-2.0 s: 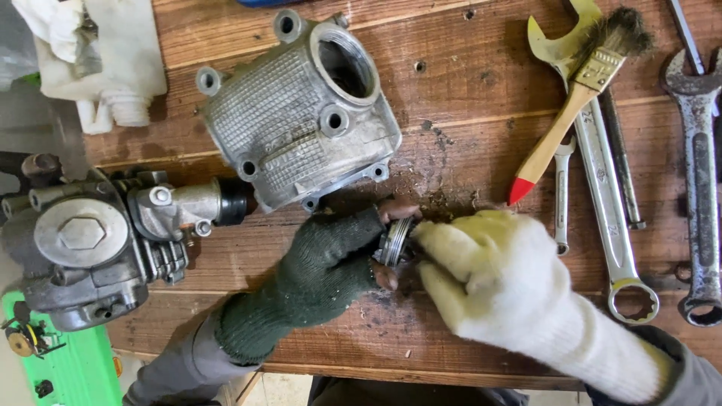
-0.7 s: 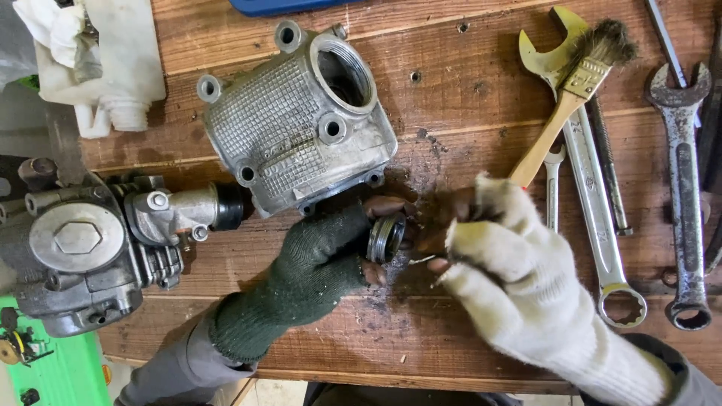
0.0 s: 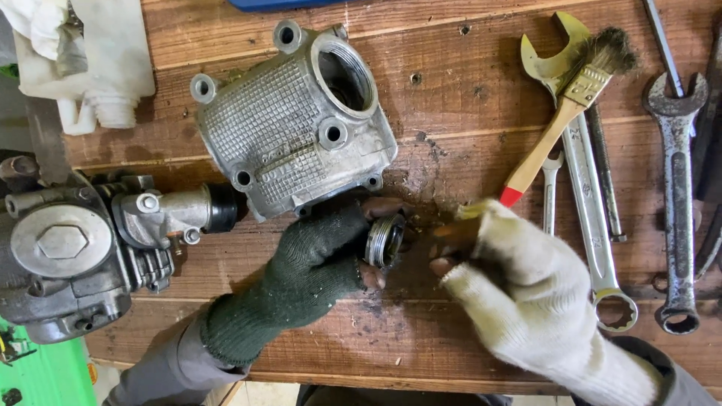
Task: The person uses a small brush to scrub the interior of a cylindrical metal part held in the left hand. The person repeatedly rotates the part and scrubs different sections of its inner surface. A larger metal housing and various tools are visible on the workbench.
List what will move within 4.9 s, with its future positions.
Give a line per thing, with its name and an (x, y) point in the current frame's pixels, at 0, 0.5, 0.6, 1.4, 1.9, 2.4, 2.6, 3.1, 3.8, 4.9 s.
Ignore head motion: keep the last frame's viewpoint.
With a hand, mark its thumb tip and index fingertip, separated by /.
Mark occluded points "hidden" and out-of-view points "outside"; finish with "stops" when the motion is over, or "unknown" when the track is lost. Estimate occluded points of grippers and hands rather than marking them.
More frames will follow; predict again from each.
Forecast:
round threaded metal cap: (386, 241) (386, 244) (386, 245) (389, 254) (388, 254) (392, 262) (389, 259) (390, 250) stops
small thin metal scraping tool: (423, 253) (421, 246) (419, 248) (406, 249) (407, 250) (408, 250) (408, 250) (409, 250) hidden hidden
left hand: (387, 277)/(390, 205) (383, 278)/(394, 206) (384, 275)/(397, 207) (391, 280)/(414, 224) (381, 284)/(410, 220) (393, 285)/(410, 226) (387, 282)/(413, 227) (385, 275)/(404, 216) (381, 270)/(409, 220) (385, 272)/(411, 222)
right hand: (445, 268)/(442, 240) (439, 252)/(452, 258) (442, 243)/(435, 251) (441, 252)/(422, 245) (423, 250)/(416, 242) (443, 279)/(414, 261) (428, 277)/(416, 250) (430, 260)/(426, 244) (439, 255)/(427, 239) (398, 271)/(408, 271)

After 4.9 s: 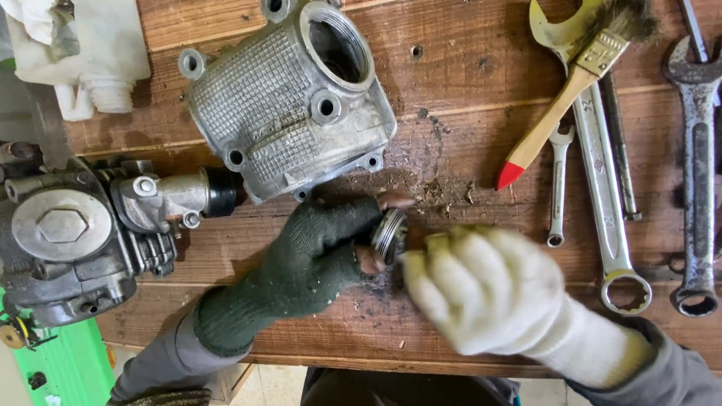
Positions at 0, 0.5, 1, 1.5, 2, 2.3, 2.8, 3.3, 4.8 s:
small thin metal scraping tool: hidden (400, 239) (404, 250) (406, 246) (409, 243) (410, 241) (427, 245) (446, 250) (411, 235)
left hand: (387, 255)/(415, 204) (388, 254)/(411, 202) (382, 258)/(409, 205) (385, 263)/(410, 210) (386, 262)/(410, 207) (387, 263)/(411, 204) (390, 256)/(412, 205) (370, 247)/(398, 187) (393, 261)/(403, 198)
right hand: (401, 255)/(411, 255) (424, 237)/(419, 244) (428, 253)/(419, 250) (411, 259)/(411, 256) (416, 270)/(414, 262) (431, 248)/(423, 241) (420, 240)/(420, 235) (461, 262)/(465, 242) (441, 241)/(429, 231)

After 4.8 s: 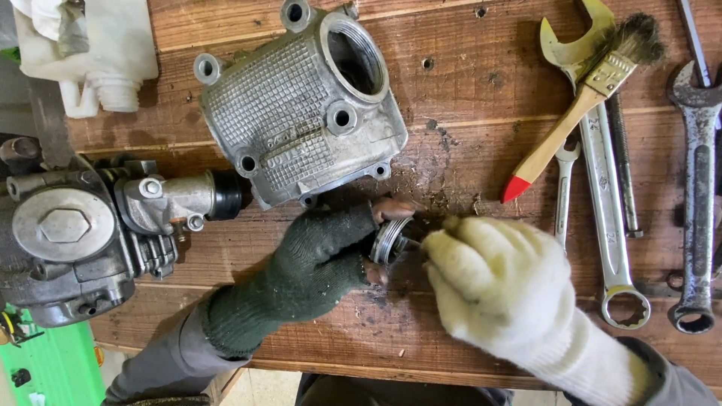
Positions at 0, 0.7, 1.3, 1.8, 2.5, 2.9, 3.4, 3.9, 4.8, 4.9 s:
round threaded metal cap: (391, 240) (394, 250) (396, 250) (390, 222) (398, 230) (398, 232) stops
small thin metal scraping tool: (414, 244) (416, 251) (413, 260) (426, 233) (422, 234) (419, 237) (421, 232) (422, 234) (425, 239) (425, 231)
left hand: (396, 270)/(407, 208) (402, 283)/(410, 217) (397, 288)/(405, 219) (372, 246)/(388, 178) (387, 256)/(408, 190) (389, 258)/(407, 196) stops
right hand: (444, 251)/(431, 241) (428, 262)/(431, 249) (425, 270)/(425, 257) (460, 251)/(450, 236) (434, 246)/(437, 232) (440, 248)/(437, 249) (442, 244)/(442, 240) (445, 246)/(445, 235) stops

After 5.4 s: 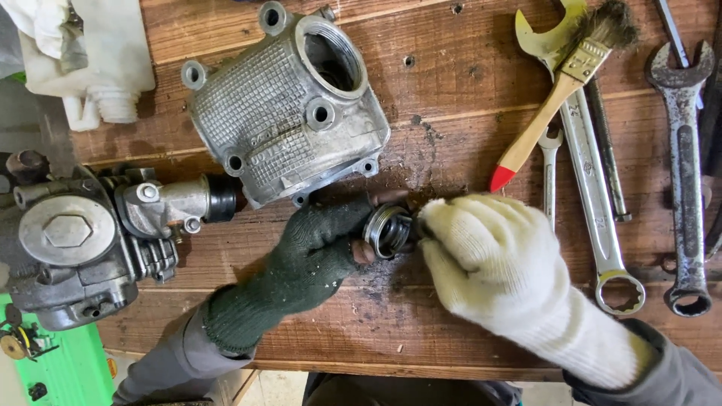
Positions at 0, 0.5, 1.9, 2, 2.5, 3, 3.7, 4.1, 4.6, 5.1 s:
round threaded metal cap: (388, 231) (391, 235) (383, 258) (383, 265) (376, 243) (383, 245) (386, 243) (390, 242) (392, 242) (389, 236)
small thin metal scraping tool: (412, 222) (414, 223) (468, 201) (461, 201) (436, 227) (410, 239) (406, 247) (404, 253) (409, 247) (406, 245)
left hand: (382, 253)/(400, 195) (383, 244)/(414, 203) (350, 271)/(404, 216) (346, 282)/(413, 221) (358, 262)/(390, 201) (366, 235)/(409, 214) (369, 242)/(414, 216) (374, 245)/(408, 212) (384, 250)/(408, 210) (376, 241)/(402, 208)
right hand: (432, 231)/(432, 221) (440, 228)/(433, 228) (488, 216)/(500, 195) (486, 226)/(484, 195) (464, 248)/(469, 222) (433, 241)/(431, 242) (418, 258)/(420, 238) (419, 261)/(422, 247) (416, 256)/(413, 238) (429, 249)/(429, 268)

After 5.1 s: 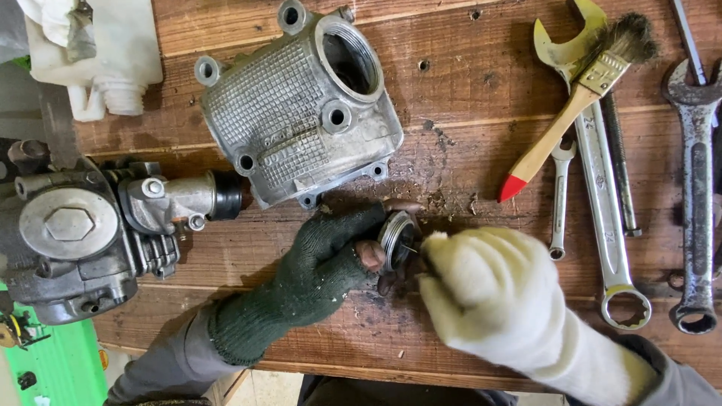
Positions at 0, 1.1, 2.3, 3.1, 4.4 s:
left hand: (384, 245)/(410, 212) (386, 254)/(408, 242) (382, 251)/(416, 219) (386, 251)/(411, 211) (386, 252)/(415, 212)
right hand: (437, 255)/(437, 275) (435, 258)/(435, 229) (425, 274)/(420, 260) (429, 265)/(427, 255) (431, 269)/(434, 257)

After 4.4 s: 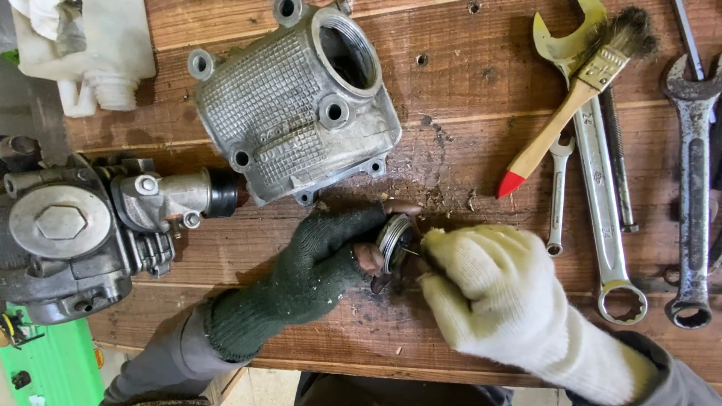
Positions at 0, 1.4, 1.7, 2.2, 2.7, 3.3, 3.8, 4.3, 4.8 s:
round threaded metal cap: (395, 242) (374, 247) (389, 246) (390, 241) (393, 244) (387, 235) stops
small thin metal scraping tool: (414, 254) (457, 222) (449, 218) (417, 230) (413, 240) (406, 233) (407, 233) (403, 234) (403, 240)
left hand: (384, 249)/(413, 208) (336, 267)/(376, 159) (377, 269)/(404, 211) (384, 270)/(403, 204) (390, 271)/(407, 204) (380, 263)/(399, 199) stops
right hand: (429, 265)/(432, 254) (476, 244)/(478, 221) (470, 241)/(469, 216) (434, 244)/(437, 226) (428, 251)/(428, 240) (430, 246)/(435, 253) (424, 250)/(427, 228) (420, 249)/(423, 243) (422, 249)/(424, 245)

